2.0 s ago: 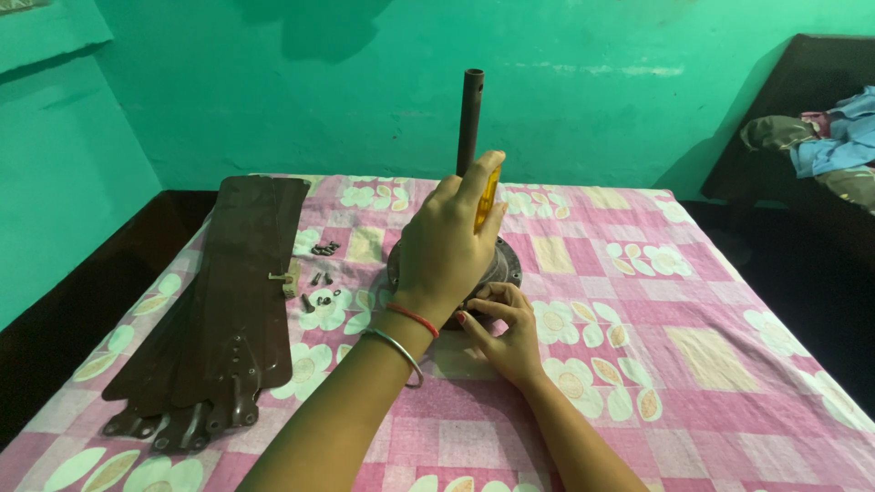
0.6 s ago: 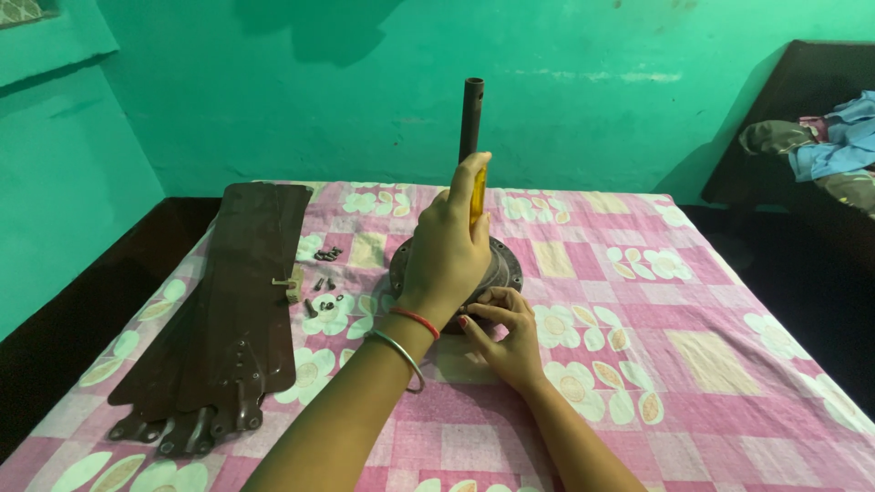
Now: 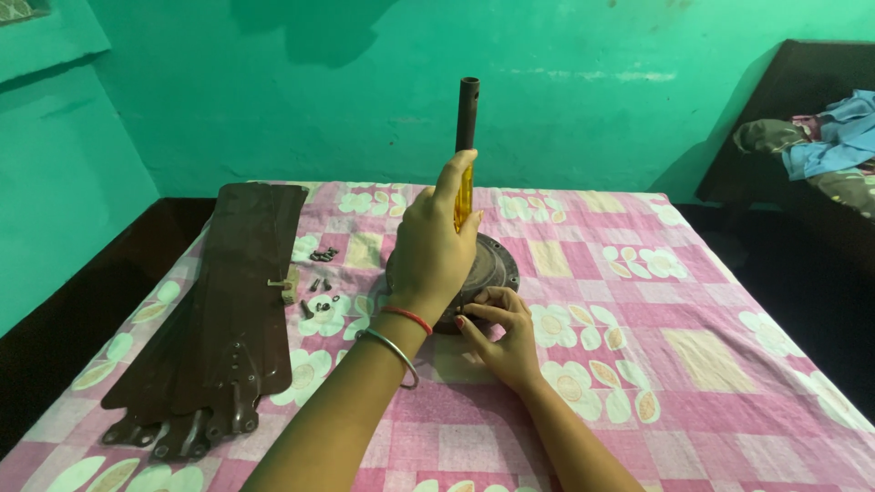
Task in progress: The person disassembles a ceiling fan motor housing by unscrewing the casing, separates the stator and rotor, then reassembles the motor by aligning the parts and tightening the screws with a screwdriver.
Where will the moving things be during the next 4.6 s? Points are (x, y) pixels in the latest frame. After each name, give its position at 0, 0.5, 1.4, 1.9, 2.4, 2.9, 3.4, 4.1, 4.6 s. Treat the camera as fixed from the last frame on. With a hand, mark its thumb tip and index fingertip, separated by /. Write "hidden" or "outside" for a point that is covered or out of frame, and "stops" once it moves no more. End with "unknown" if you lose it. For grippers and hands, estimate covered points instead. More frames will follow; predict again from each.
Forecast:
left hand: (478, 212)/(466, 148) (478, 215)/(465, 151) (487, 206)/(479, 150) (492, 209)/(482, 156) (492, 204)/(483, 143) (495, 198)/(477, 154) (488, 190)/(474, 150) (488, 194)/(479, 151) (482, 190)/(474, 142)
right hand: (464, 322)/(464, 308) (463, 323)/(465, 307) (463, 323)/(465, 307) (464, 322)/(465, 308) (459, 338)/(466, 311) (483, 325)/(474, 305) stops

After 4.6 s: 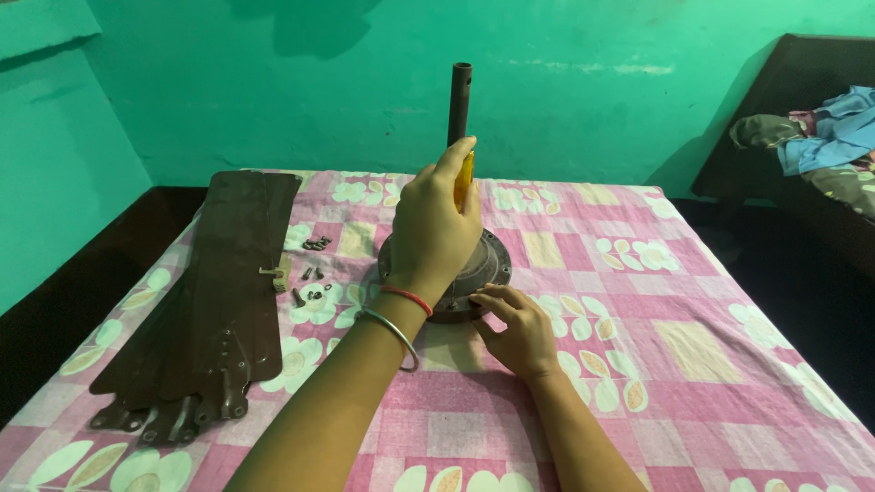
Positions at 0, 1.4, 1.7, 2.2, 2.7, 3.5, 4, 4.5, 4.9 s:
yellow-handled screwdriver: (462, 197) (463, 198) (458, 197) (458, 196) (461, 202) (463, 198) (476, 201) (484, 202) (390, 211)
left hand: (477, 180)/(470, 131) (477, 183)/(471, 138) (481, 181)/(468, 141) (475, 174)/(467, 134) (479, 181)/(465, 139) (477, 197)/(470, 138) (491, 203)/(484, 149) (496, 206)/(494, 147) (412, 192)/(372, 160)

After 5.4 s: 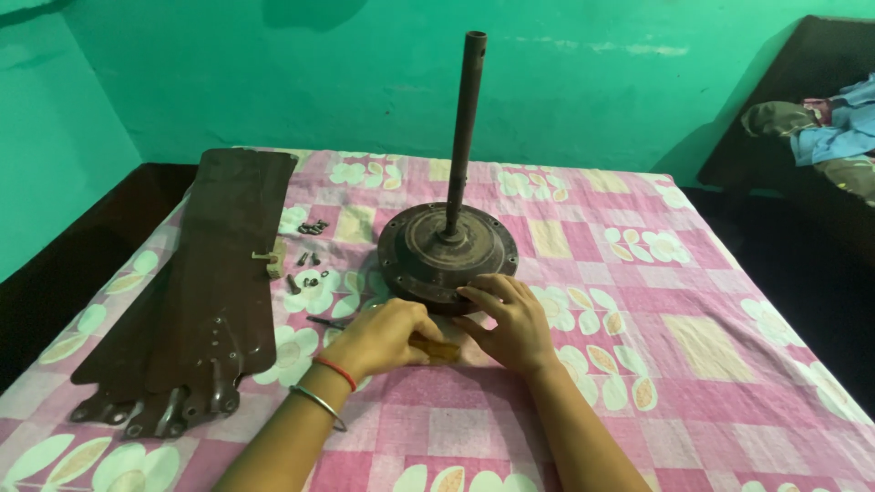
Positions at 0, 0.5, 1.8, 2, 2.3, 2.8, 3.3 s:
yellow-handled screwdriver: (421, 347) (401, 348) stops
left hand: (424, 361)/(432, 339) (425, 310)/(422, 293) (390, 297)/(399, 281) (406, 305)/(411, 291) (382, 297)/(393, 279) stops
right hand: (460, 319)/(463, 289) (460, 316)/(450, 293) (452, 324)/(441, 295) (463, 321)/(461, 297) (451, 327)/(440, 296) stops

